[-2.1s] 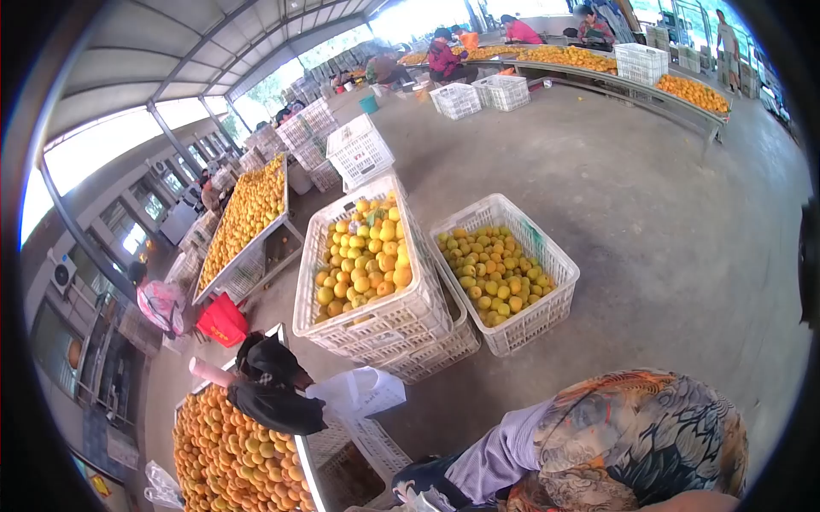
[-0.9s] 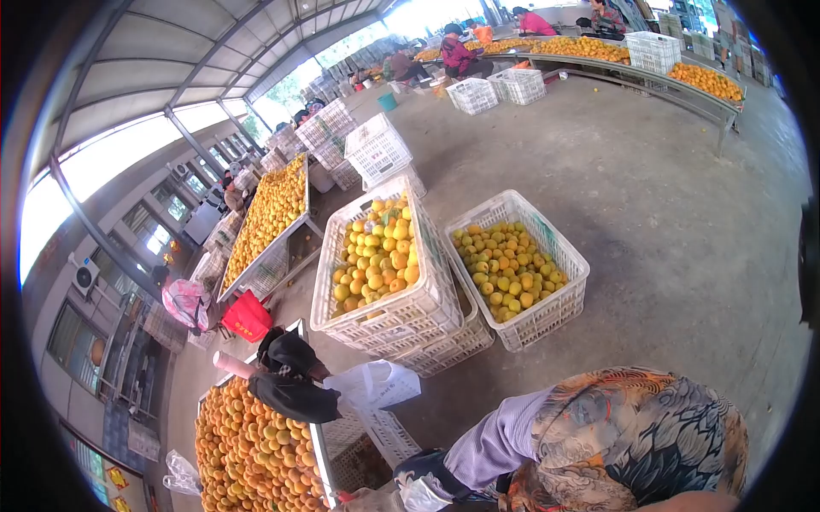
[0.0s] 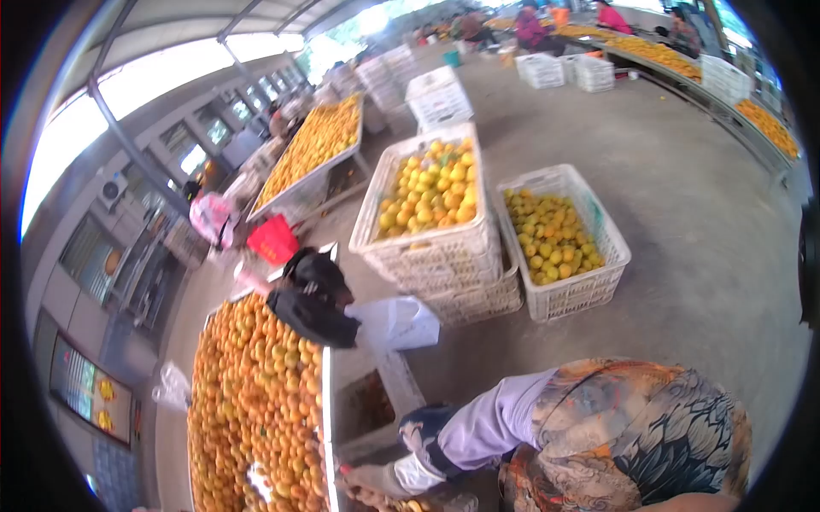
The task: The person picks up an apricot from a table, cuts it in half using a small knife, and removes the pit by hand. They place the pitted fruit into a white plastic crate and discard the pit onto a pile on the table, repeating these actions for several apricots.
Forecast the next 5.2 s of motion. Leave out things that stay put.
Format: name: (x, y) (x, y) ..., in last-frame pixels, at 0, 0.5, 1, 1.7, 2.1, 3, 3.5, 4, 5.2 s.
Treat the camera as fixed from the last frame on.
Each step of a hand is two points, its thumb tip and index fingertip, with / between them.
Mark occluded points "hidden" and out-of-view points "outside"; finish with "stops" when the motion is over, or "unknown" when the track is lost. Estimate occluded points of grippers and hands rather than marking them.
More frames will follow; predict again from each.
small red-handled knife: (343, 470) outside outside outside outside outside outside outside outside
left hand: (374, 506)/(401, 508) outside outside outside outside outside outside outside outside
right hand: (335, 480)/(349, 494) outside outside outside outside outside outside outside outside

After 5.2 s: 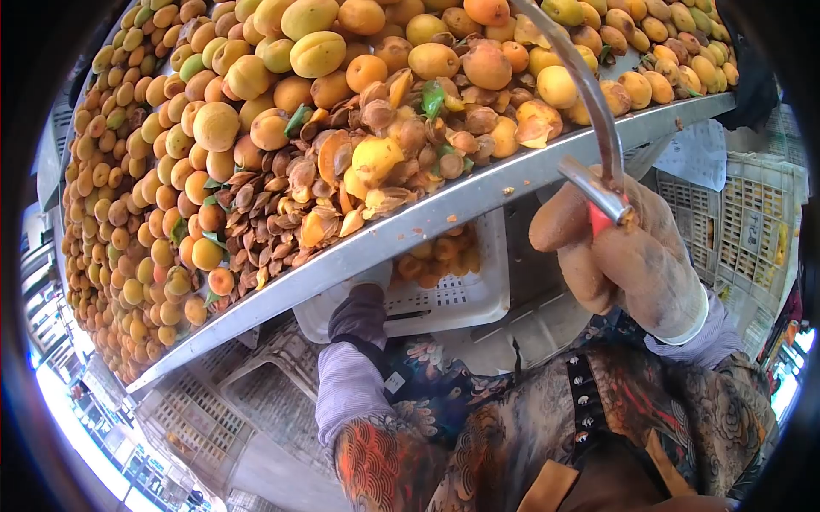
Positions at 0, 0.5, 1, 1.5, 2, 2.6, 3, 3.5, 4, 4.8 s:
small red-handled knife: (612, 192) (614, 201) (599, 209) (583, 221) (583, 228) (562, 231) (593, 204) (561, 199) (569, 213) (469, 301)
yellow-orange apricot: (215, 125) (215, 125) (215, 125) (215, 125) (215, 125) (215, 125) (215, 125) (214, 128) (190, 147) (375, 255)
left hand: (388, 255)/(380, 232) (382, 247)/(372, 229) (382, 248)/(369, 229) (393, 256)/(372, 233) (373, 252)/(355, 232) (420, 228)/(404, 213) (458, 312)/(439, 295) (222, 163)/(184, 129) (167, 170)/(151, 126) (423, 374)/(365, 258)
right hand: (613, 221)/(548, 226) (604, 252)/(553, 237) (584, 257)/(541, 243) (569, 271)/(529, 256) (569, 277)/(525, 258) (562, 283)/(519, 271) (597, 254)/(552, 241) (574, 244)/(542, 220) (587, 270)/(541, 252) (487, 334)/(465, 312)

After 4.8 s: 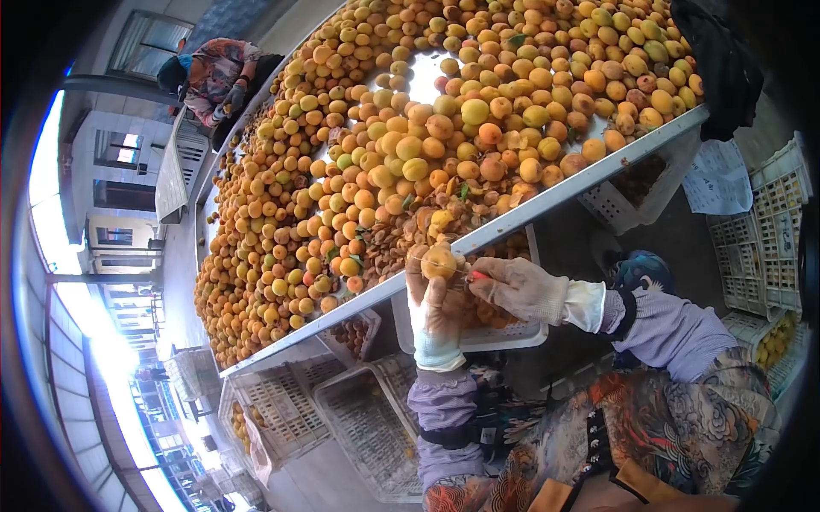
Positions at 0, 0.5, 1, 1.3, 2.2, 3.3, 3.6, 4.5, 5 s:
small red-handled knife: (468, 271) (467, 276) (463, 282) (467, 284) (462, 293) (451, 298) (471, 243) (470, 256) (464, 261)
yellow-orange apricot: (438, 262) (439, 265) (439, 267) (441, 269) (440, 278) (439, 279) (451, 288) (448, 301) (442, 303)
left hand: (434, 281)/(424, 247) (430, 281)/(435, 250) (430, 281)/(441, 257) (420, 280)/(447, 258) (418, 286)/(441, 263) (412, 287)/(451, 266) (461, 302)/(437, 272) (386, 305)/(425, 283) (381, 303)/(421, 284)
right hand: (474, 286)/(470, 281) (471, 289)/(471, 288) (468, 290)/(466, 299) (470, 294)/(472, 304) (469, 307)/(463, 318) (461, 309)/(465, 333) (457, 271)/(464, 267) (479, 281)/(470, 285) (471, 287)/(462, 288)

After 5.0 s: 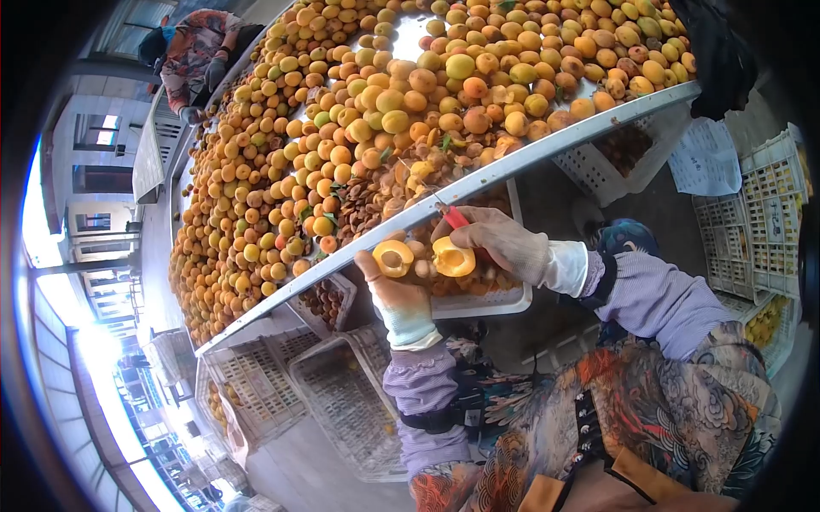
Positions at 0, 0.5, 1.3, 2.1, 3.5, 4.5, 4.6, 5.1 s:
small red-handled knife: (446, 210) (444, 205) (437, 212) (519, 172) (548, 119) (572, 108) (568, 110) (520, 136)
yellow-orange apricot: (422, 259) (429, 258) (423, 257) hidden (510, 224) (392, 234) hidden hidden
left hand: (355, 255)/(398, 235) (444, 248)/(436, 242) (363, 252)/(408, 239) (501, 224)/(515, 216) (509, 219)/(518, 215) (404, 228)/(396, 227) (418, 242)/(404, 236) (413, 120)/(379, 120)
right hand: (454, 237)/(443, 240) (450, 235)/(440, 227) (446, 232)/(441, 217) (503, 184)/(506, 207) (518, 129)/(520, 153) (551, 102)/(550, 132) (543, 106)/(541, 139) (513, 149)/(501, 157)

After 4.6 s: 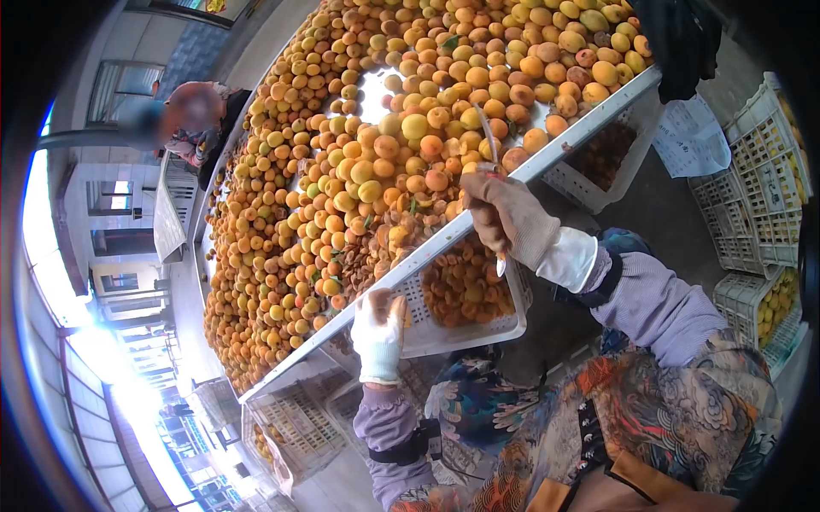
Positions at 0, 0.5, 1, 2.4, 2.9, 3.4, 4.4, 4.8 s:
small red-handled knife: (495, 169) (461, 201) (434, 243) hidden hidden hidden hidden (414, 307)
yellow-green apricot: (369, 191) (368, 191) (364, 245) (402, 301) (410, 304) (403, 301) (416, 295) (408, 297)
left hand: (399, 300)/(388, 297) (383, 188)/(355, 192) (346, 250)/(353, 229) (397, 303)/(412, 293) (398, 301)/(425, 302) (393, 300)/(418, 299) (408, 299)/(423, 289) (392, 302)/(418, 285)
right hand: (467, 174)/(473, 204) (453, 217)/(447, 223) (434, 253)/(430, 268) (425, 317)/(417, 324) (423, 314)/(434, 330) (426, 311)/(438, 337) (425, 312)/(429, 334) (420, 320)/(431, 338)

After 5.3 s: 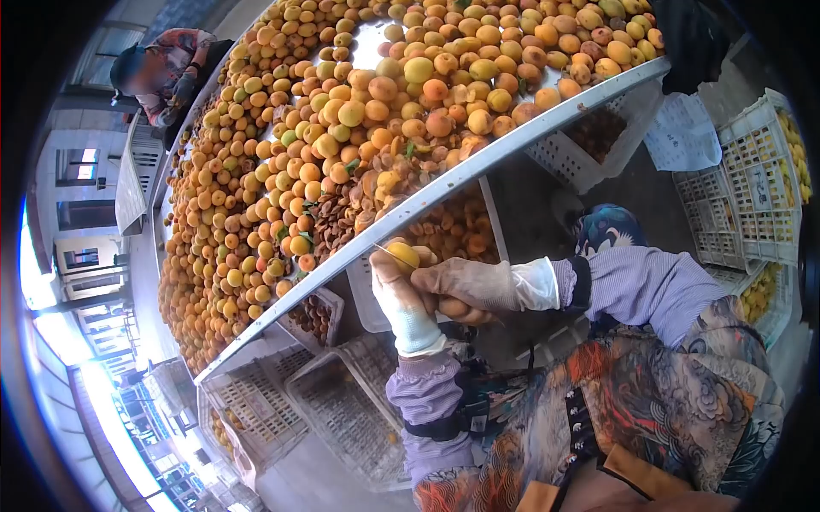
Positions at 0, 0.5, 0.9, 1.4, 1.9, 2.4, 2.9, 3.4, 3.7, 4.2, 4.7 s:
small red-handled knife: (410, 268) (412, 264) (413, 266) (426, 234) (438, 200) (431, 195) (426, 200) (415, 212) (412, 208) (414, 204) (443, 171)
yellow-green apricot: (401, 257) (401, 252) (392, 250) (382, 252) (445, 247) (433, 235) (426, 243) (415, 253) (410, 258) (414, 253) (418, 265)
left hand: (371, 259)/(399, 243) (374, 257)/(405, 240) (370, 264)/(390, 239) (367, 269)/(377, 233) (470, 253)/(424, 223) (436, 231)/(427, 226) (431, 239)/(414, 234) (394, 241)/(410, 233) (366, 259)/(405, 249) (399, 272)/(385, 249) (426, 271)/(411, 244)
right hand: (416, 269)/(454, 306) (416, 269)/(455, 305) (417, 280)/(431, 296) (428, 252)/(433, 272) (421, 226)/(421, 234) (426, 227)/(428, 228) (414, 219)/(420, 227) (404, 225)/(409, 231) (414, 230)/(409, 241) (412, 229)/(404, 235) (428, 192)/(416, 199)

